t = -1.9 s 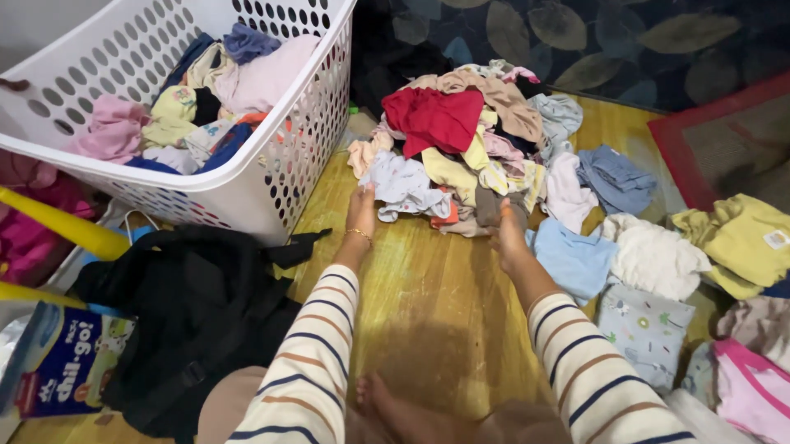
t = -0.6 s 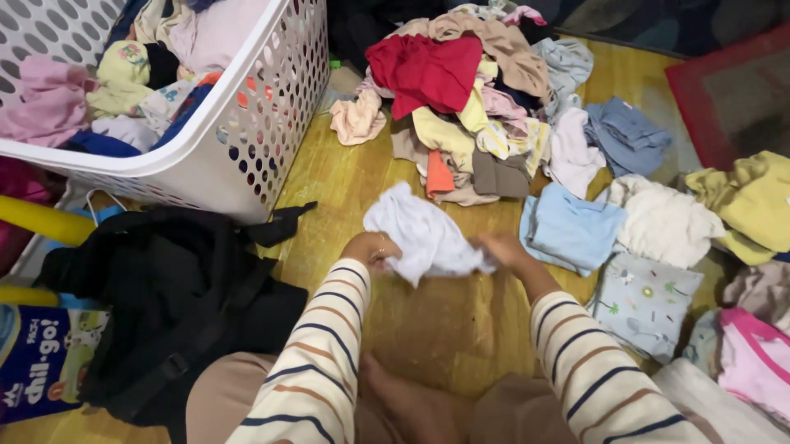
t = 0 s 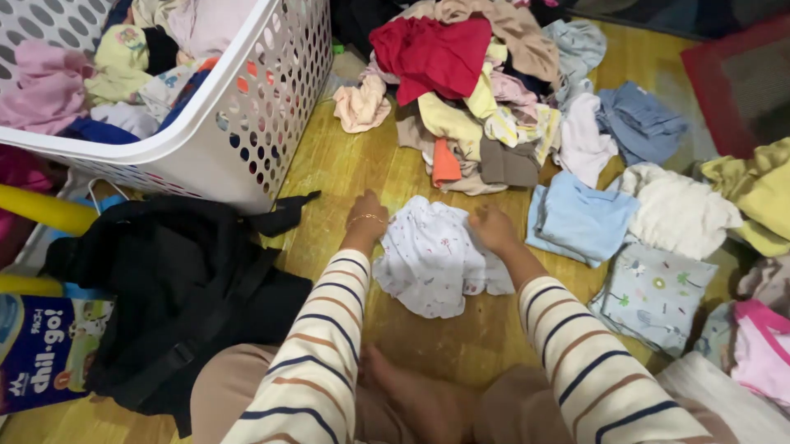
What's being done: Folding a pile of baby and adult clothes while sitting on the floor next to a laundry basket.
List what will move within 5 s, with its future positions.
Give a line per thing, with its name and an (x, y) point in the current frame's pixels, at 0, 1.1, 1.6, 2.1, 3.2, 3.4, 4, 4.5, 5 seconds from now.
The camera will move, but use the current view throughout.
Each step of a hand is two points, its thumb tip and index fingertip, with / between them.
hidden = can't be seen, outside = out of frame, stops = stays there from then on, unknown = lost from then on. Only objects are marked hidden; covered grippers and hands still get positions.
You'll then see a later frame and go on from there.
white patterned baby shorts: (432, 257) (450, 204) (460, 205) (455, 230) (459, 180) (454, 230) (445, 253) (444, 245) (446, 240)
left hand: (382, 207)/(372, 197) (410, 160)/(428, 146) (429, 153)/(411, 135) (449, 166)/(434, 139) (435, 171)/(442, 152) (426, 255)/(429, 240) (427, 236)/(422, 230) (417, 233)/(413, 227) (442, 259)/(438, 225)
right hand: (469, 220)/(484, 214) (490, 182)/(483, 185) (498, 170)/(514, 162) (467, 165)/(482, 164) (479, 198)/(477, 164) (466, 271)/(461, 247) (463, 253)/(468, 243) (469, 246)/(474, 246) (450, 262)/(453, 232)

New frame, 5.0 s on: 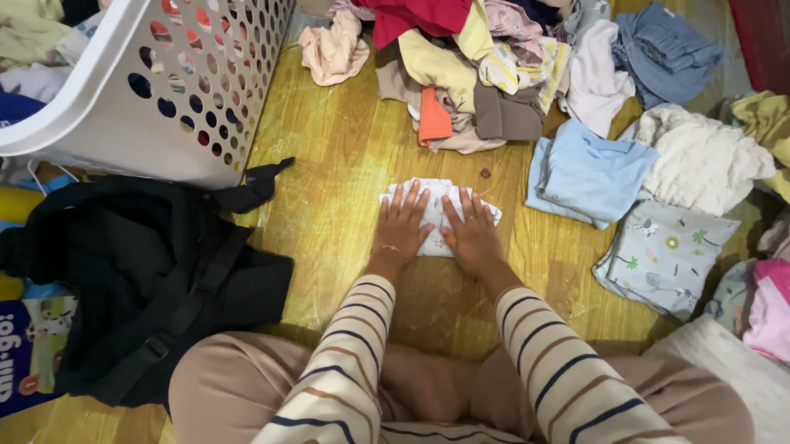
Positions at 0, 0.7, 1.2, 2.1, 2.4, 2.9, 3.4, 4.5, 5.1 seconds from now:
white patterned baby shorts: (436, 215) (441, 219) (458, 216) (557, 255) (539, 257) stops
pale yellow baby shirt: (438, 68) (438, 68) (438, 68) (438, 68) (438, 68) (438, 68) (438, 68) (429, 64) (458, 129)
left hand: (434, 227)/(428, 190) (423, 201)/(380, 188) (441, 197)/(426, 191) (536, 238)/(517, 218) (519, 204)/(497, 186) (404, 128)/(406, 126) (373, 105)/(375, 108) (408, 62)/(409, 49) (461, 85)/(457, 72)
right hand: (442, 231)/(445, 197) (471, 213)/(498, 206) (473, 221)/(482, 211) (571, 268)/(602, 258) (619, 228)/(651, 230) (575, 168)/(541, 166) (538, 129)/(507, 134) (460, 79)/(466, 82) (470, 86)/(471, 62)

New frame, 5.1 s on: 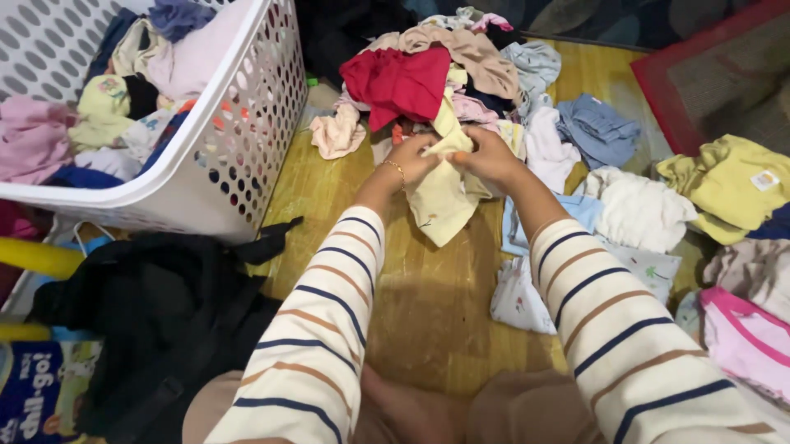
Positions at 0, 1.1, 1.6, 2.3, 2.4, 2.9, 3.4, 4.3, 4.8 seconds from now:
pale yellow baby shirt: (442, 191) (435, 288) (438, 226) (411, 281) (412, 280) (416, 282) (428, 273) (428, 279) (424, 282)
left hand: (442, 157)/(438, 148) (393, 240)/(391, 228) (371, 198)/(375, 190) (352, 308)/(351, 308) (350, 304)/(356, 300) (356, 291)/(357, 290) (384, 231)/(392, 222) (393, 238)/(398, 226) (368, 240)/(374, 228)
right hand: (448, 157)/(448, 140) (468, 268)/(466, 253) (483, 227)/(482, 204) (461, 334)/(453, 305) (453, 309)/(457, 295) (460, 309)/(470, 295) (456, 235)/(453, 223) (444, 255)/(451, 261) (472, 251)/(475, 237)

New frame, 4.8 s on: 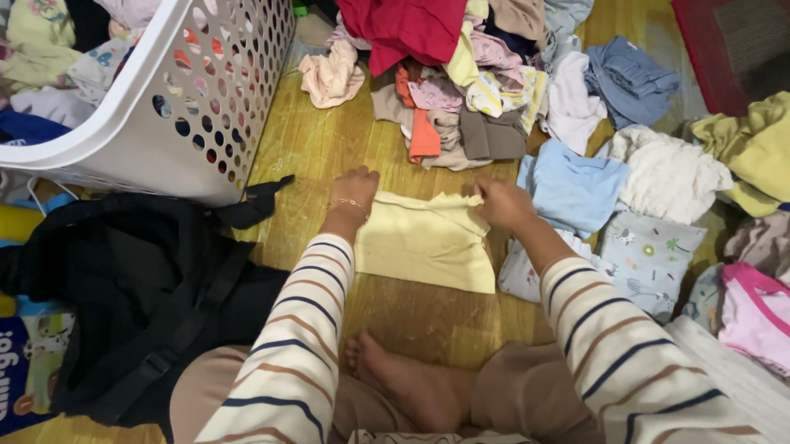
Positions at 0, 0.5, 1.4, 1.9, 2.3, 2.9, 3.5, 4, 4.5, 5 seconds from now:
pale yellow baby shirt: (425, 242) (419, 244) (436, 235) (445, 234) (452, 241) (452, 244) (463, 168) (442, 222) (470, 234) (467, 225)
left hand: (364, 194)/(370, 181) (358, 201)/(348, 186) (364, 200)/(359, 193) (450, 189)/(437, 170) (489, 224)/(471, 195) (419, 208)/(404, 202) (445, 176)/(441, 158) (426, 225)/(418, 206) (450, 242)/(443, 225) (422, 193)/(414, 201)
right hand: (476, 208)/(481, 194) (453, 238)/(465, 234) (351, 254)/(360, 248) (448, 243)/(454, 234) (469, 271)/(479, 279) (476, 222)/(481, 206) (477, 185)/(481, 165) (476, 210)/(492, 216) (504, 230)/(515, 216) (491, 205)/(501, 212)

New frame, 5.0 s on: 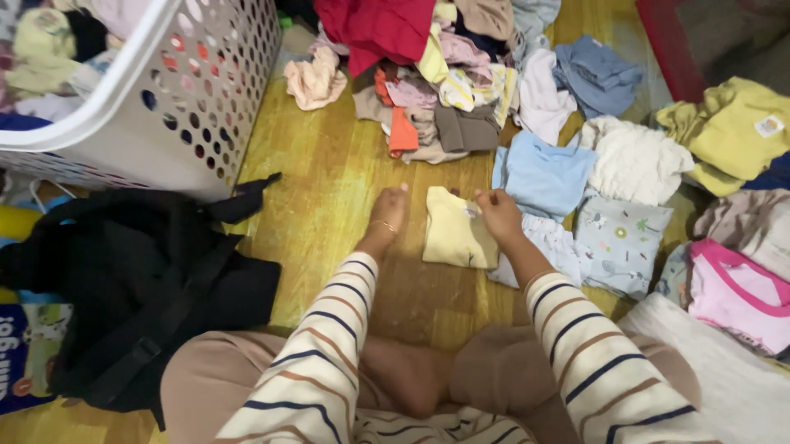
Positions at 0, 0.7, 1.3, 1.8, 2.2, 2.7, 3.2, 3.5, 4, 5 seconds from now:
red garment: (375, 30) (375, 30) (375, 30) (381, 9) (371, 24) (280, 75) (312, 100) stops
pink patterned baby romper: (412, 92) (412, 92) (412, 92) (412, 92) (445, 47) (364, 95) (380, 107) (404, 168) (443, 156) (432, 220)
small light yellow garment: (433, 59) (433, 59) (433, 59) (433, 7) (407, 59) (318, 122) (296, 171) stops
left hand: (409, 187)/(402, 196) (336, 115)/(347, 122) outside/(367, 14) (383, 30)/(386, 49) (365, 53)/(351, 64) (268, 123)/(273, 137) (344, 107)/(345, 69) (387, 147)/(390, 131) (407, 156)/(405, 128) (330, 172)/(328, 155)
right hand: (474, 196)/(485, 202) (493, 130)/(474, 142) (478, 13)/(463, 29) (417, 34)/(431, 27) (408, 77)/(409, 54) (395, 117)/(401, 111) (389, 116)/(392, 108) (406, 147)/(401, 142) (475, 109)/(488, 95) (535, 179)/(544, 172)

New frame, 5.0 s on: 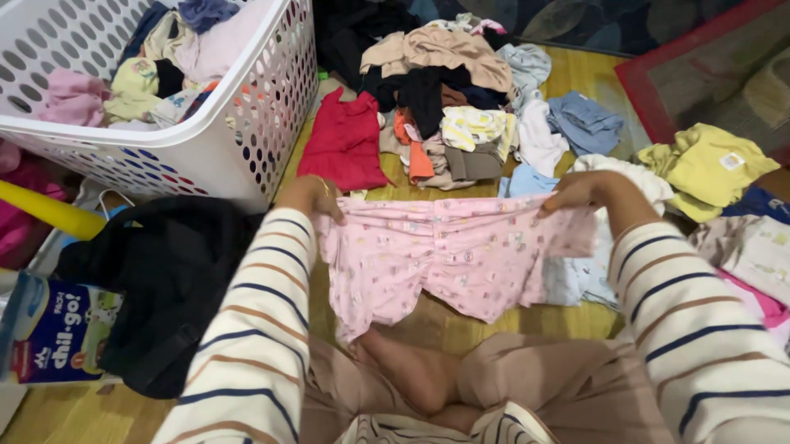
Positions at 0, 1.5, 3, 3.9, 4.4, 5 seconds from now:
pink patterned baby romper: (444, 253) (437, 228) (443, 209) (440, 202) (442, 211) (443, 212)
left hand: (353, 203)/(353, 187) (398, 296)/(393, 272) (346, 218)/(345, 213) (379, 222)/(380, 217) (422, 261)/(417, 229) (420, 266)/(405, 229)
right hand: (543, 219)/(552, 214) (469, 314)/(483, 293) (538, 226)/(535, 213) (534, 186)/(546, 176) (437, 256)/(439, 224) (486, 245)/(500, 226)

